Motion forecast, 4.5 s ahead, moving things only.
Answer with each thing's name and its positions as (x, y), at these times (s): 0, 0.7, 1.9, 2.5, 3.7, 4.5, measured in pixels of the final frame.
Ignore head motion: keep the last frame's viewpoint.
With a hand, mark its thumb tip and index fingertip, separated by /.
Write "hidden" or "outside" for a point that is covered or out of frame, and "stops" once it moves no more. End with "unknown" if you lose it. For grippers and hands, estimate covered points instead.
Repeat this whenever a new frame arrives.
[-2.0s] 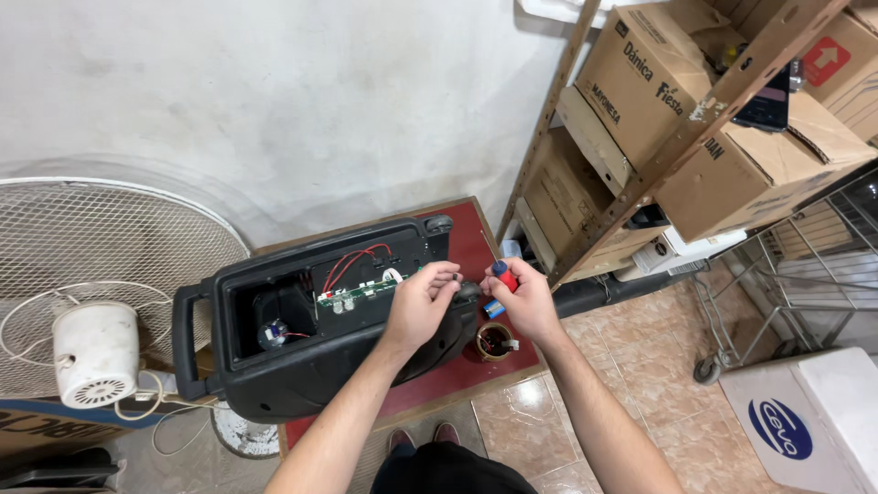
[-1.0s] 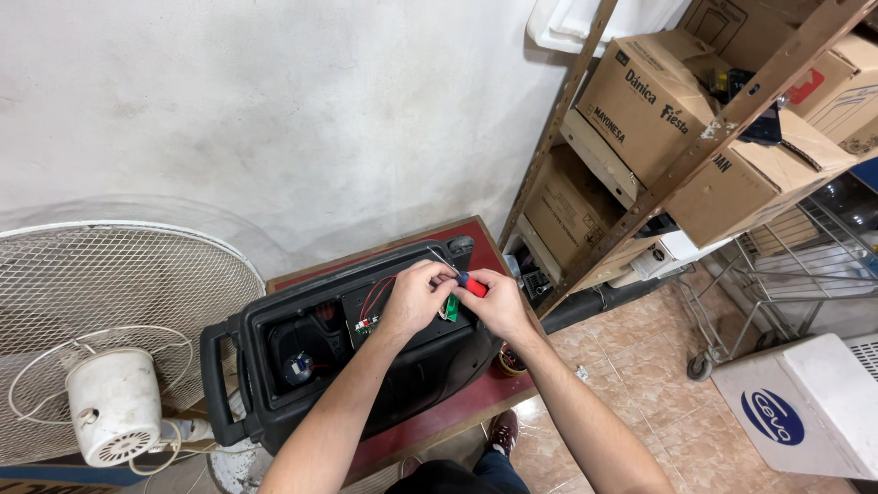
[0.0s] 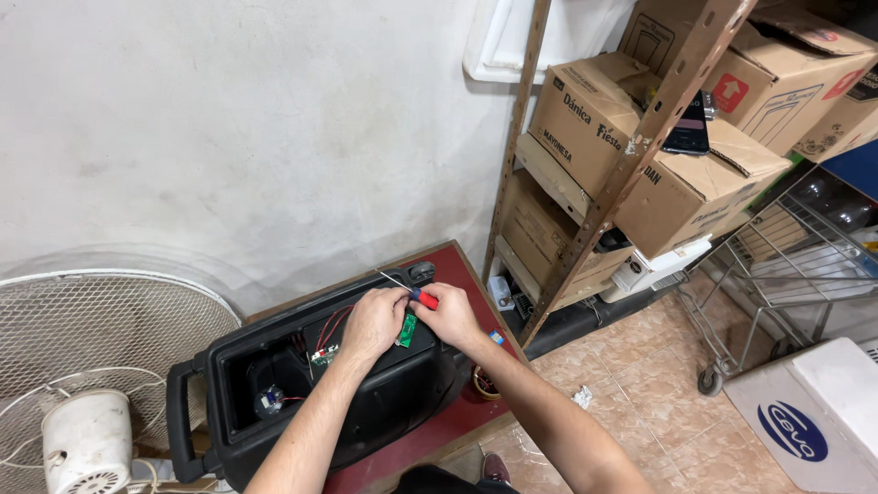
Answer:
red and blue screwdriver: (421, 298) (432, 300) (428, 313) (435, 311) (423, 287) (424, 287)
small green circuit board: (407, 329) (407, 316) (401, 331) (393, 295) (412, 302) (413, 301)
left hand: (404, 302)/(411, 298) (413, 322)/(408, 309) (403, 340)/(394, 321) (395, 306)/(389, 301) (417, 307)/(410, 301) (416, 308)/(410, 303)
right hand: (412, 305)/(413, 296) (422, 310)/(421, 301) (422, 322)/(419, 315) (427, 322)/(425, 314) (421, 298)/(417, 291) (423, 298)/(418, 292)

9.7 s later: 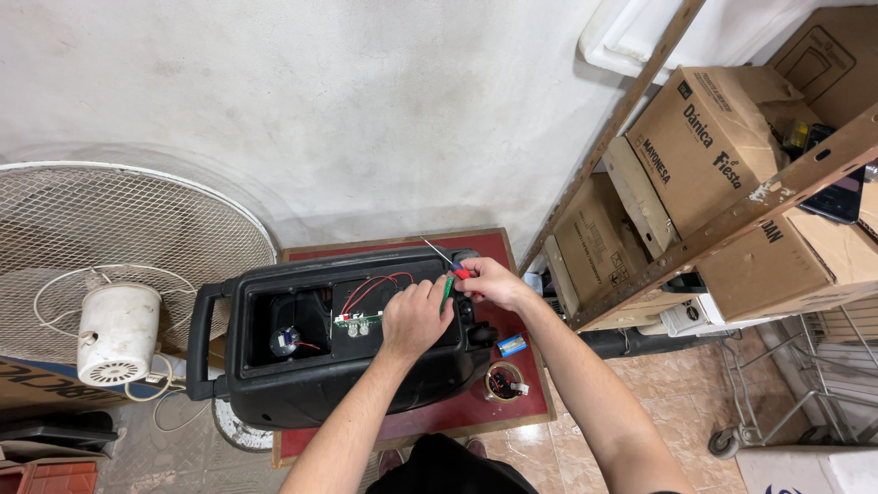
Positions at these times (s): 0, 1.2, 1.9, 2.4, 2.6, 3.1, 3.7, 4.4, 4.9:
red and blue screwdriver: (458, 270) (454, 259) (441, 261) (445, 256) (442, 256) (442, 258) stops
small green circuit board: (447, 288) (432, 272) (416, 271) (418, 273) (418, 272) (417, 273) (418, 273) (423, 273) (430, 290)
left hand: (449, 299)/(443, 279) (424, 284)/(430, 264) (410, 276)/(417, 258) (409, 277)/(418, 260) (409, 279)/(419, 260) (409, 280)/(418, 262) (411, 280)/(421, 264) (419, 283)/(424, 265) (420, 281)/(424, 266)
right hand: (452, 286)/(453, 281) (440, 268)/(439, 259) (423, 268)/(423, 256) (430, 261)/(429, 255) (426, 263)/(426, 255) (426, 265)/(428, 255) stops

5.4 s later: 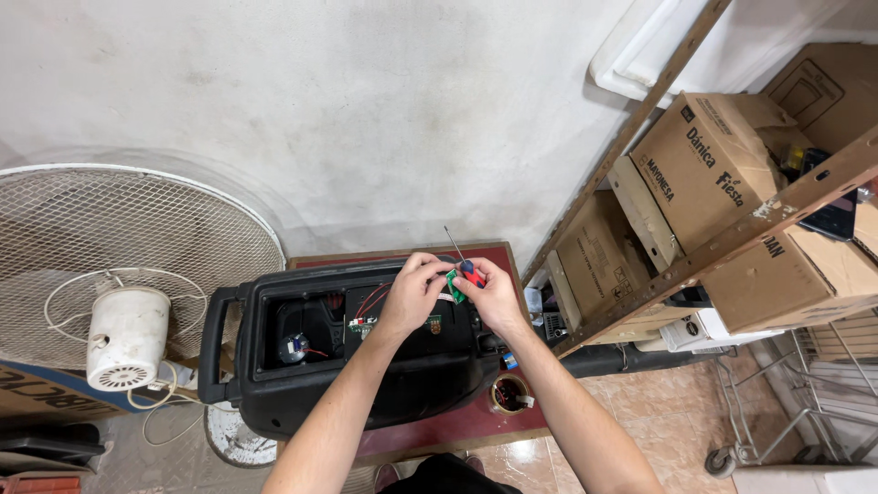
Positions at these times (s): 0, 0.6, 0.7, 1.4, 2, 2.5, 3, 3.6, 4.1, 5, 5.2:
red and blue screwdriver: (471, 272) (508, 303) (511, 306) (509, 315) (502, 307) (511, 310) (504, 308) (511, 309) (509, 317) (508, 310) (499, 301)
small green circuit board: (456, 285) (459, 293) (459, 296) (462, 299) stops
left hand: (443, 278)/(453, 266) (453, 277)/(459, 275) (454, 279)/(460, 277) (457, 283)/(461, 282) stops
right hand: (455, 277)/(458, 262) (501, 308)/(501, 287) (505, 313)/(505, 293) (504, 319)/(504, 303) (507, 316)/(505, 304) (509, 319)/(508, 300) (504, 318)/(507, 300) (510, 318)/(510, 300) (506, 310)/(500, 313) (502, 321)/(509, 302) (511, 309)/(509, 298)

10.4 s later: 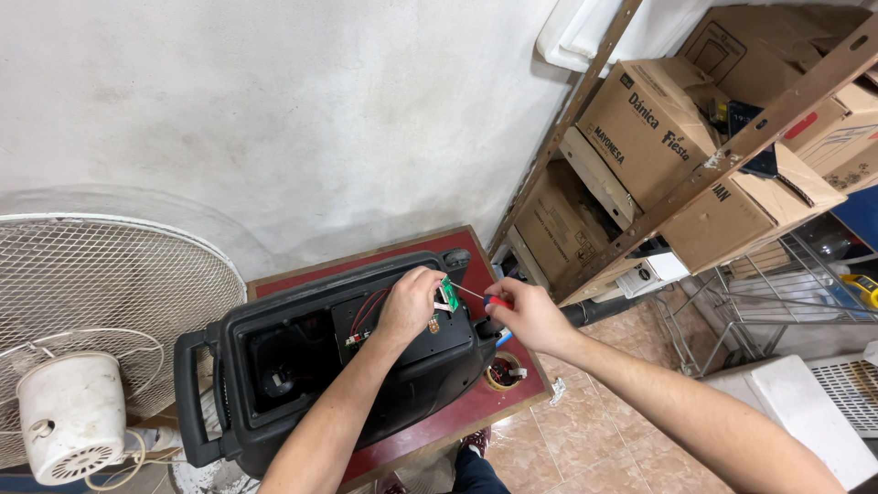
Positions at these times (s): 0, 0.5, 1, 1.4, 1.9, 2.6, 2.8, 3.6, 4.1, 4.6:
red and blue screwdriver: (494, 302) (487, 295) (497, 297) (524, 288) (527, 317) (546, 333) (541, 341) (520, 356) stops
left hand: (443, 280)/(446, 277) (446, 287)/(452, 285) (445, 283)/(449, 281) (437, 275)/(448, 270) (447, 287)/(445, 266) (534, 341)/(535, 334) (518, 382)/(513, 378) (500, 401)/(492, 377) stops
right hand: (487, 311)/(487, 298) (507, 302)/(495, 298) (499, 301)/(494, 295) (517, 299)/(515, 283) (519, 328)/(520, 313) (548, 342)/(538, 327) (545, 349)/(530, 336) (526, 364)/(525, 358) stops

